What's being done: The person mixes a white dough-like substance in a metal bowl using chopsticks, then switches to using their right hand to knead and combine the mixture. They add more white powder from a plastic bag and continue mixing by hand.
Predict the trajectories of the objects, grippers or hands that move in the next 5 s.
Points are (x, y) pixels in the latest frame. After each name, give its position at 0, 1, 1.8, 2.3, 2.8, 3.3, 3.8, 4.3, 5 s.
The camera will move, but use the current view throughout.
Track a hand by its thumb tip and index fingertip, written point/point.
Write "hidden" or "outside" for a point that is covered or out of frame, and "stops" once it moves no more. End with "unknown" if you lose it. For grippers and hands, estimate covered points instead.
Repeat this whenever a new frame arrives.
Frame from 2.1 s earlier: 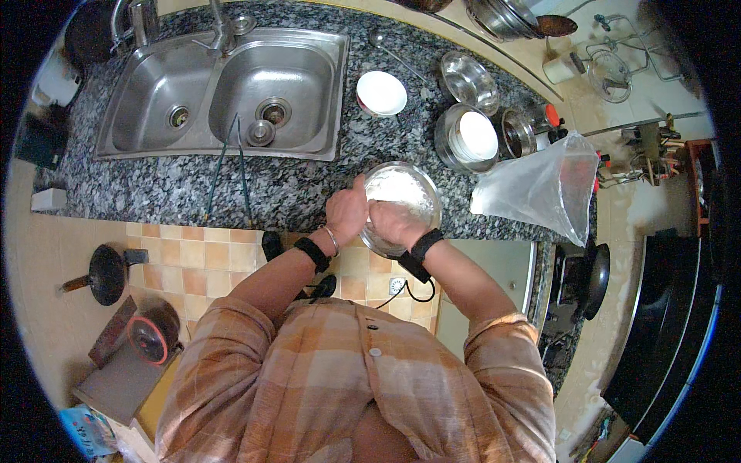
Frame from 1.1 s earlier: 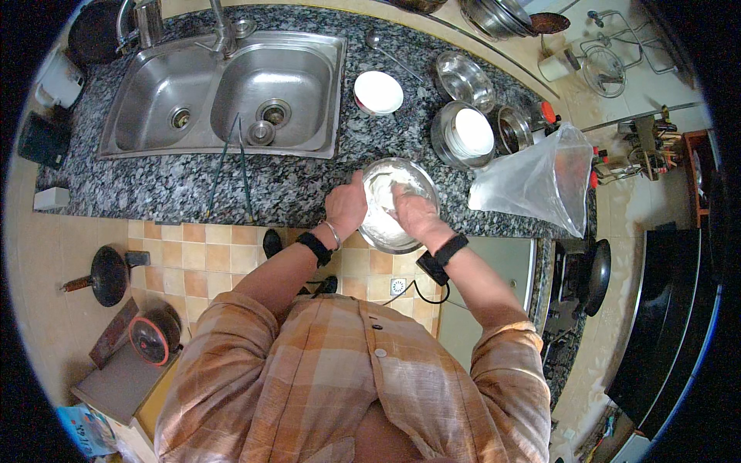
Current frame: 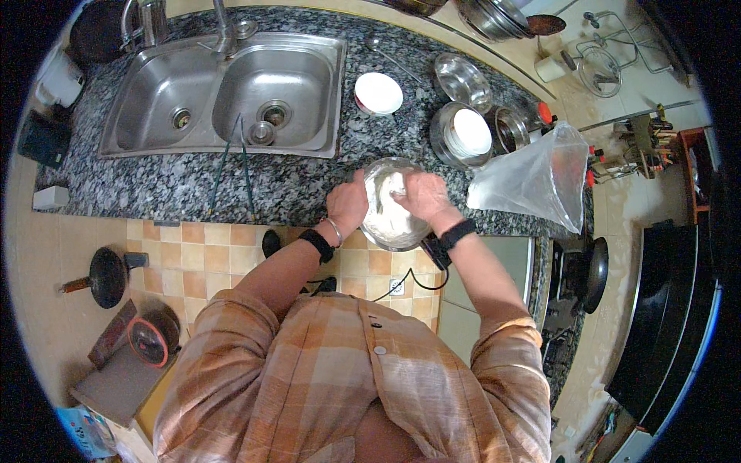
right hand: (395, 198)/(407, 184) (387, 216)/(407, 206) (381, 214)/(383, 197) (392, 210)/(404, 187) (382, 210)/(386, 201) (390, 201)/(398, 187) (393, 193)/(406, 181) (376, 216)/(378, 211) (391, 207)/(401, 185)

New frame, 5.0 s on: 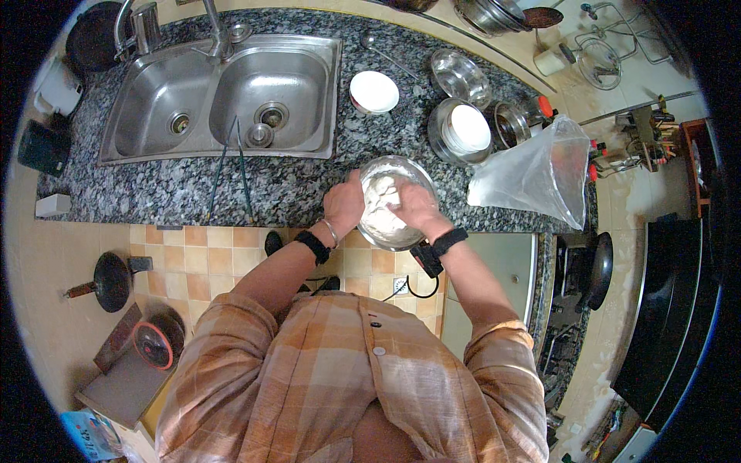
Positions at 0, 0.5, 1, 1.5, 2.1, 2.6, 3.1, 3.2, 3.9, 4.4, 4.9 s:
right hand: (390, 206)/(400, 183) (371, 203)/(376, 196) (391, 186)/(402, 179) (384, 186)/(385, 182) (385, 181)/(385, 174) (376, 190)/(376, 185) (372, 191)/(372, 182) (367, 201)/(364, 192) (366, 204)/(364, 195) (363, 221)/(359, 210) (358, 219)/(357, 214)

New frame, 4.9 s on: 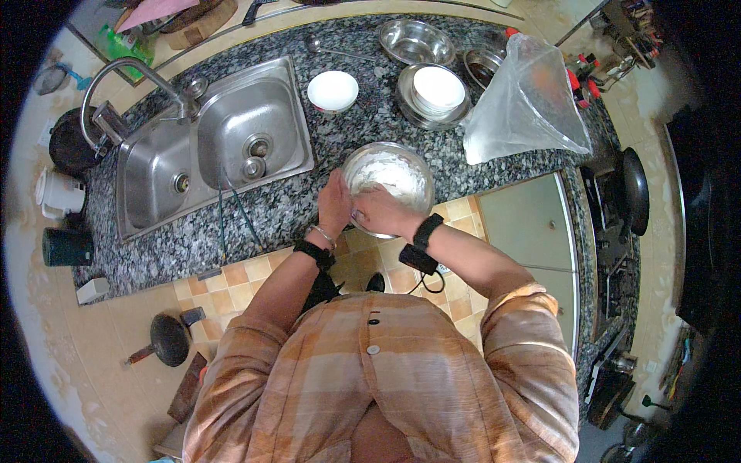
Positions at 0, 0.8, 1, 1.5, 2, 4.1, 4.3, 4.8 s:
right hand: (361, 216)/(359, 211) (362, 210)/(360, 206) (352, 191)/(353, 189) (360, 188)/(359, 187) (367, 209)/(367, 206) (357, 178)/(359, 179) stops

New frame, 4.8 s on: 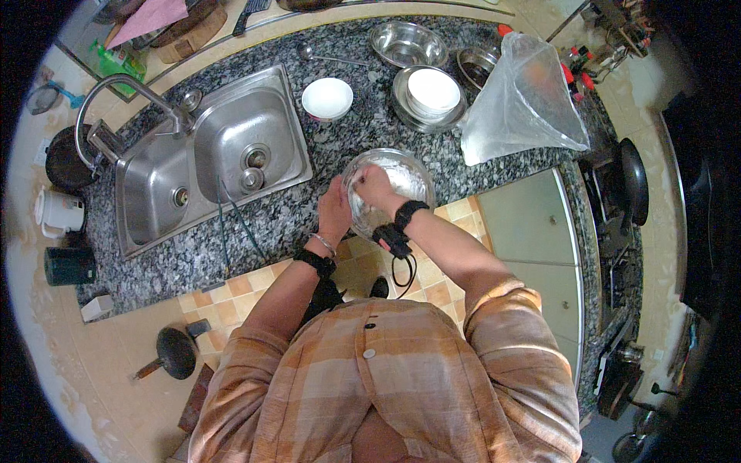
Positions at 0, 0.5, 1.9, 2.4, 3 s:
right hand: (355, 185)/(355, 186) (357, 180)/(358, 179) (381, 213)/(372, 205) (388, 191)/(381, 171) (376, 202)/(377, 196)

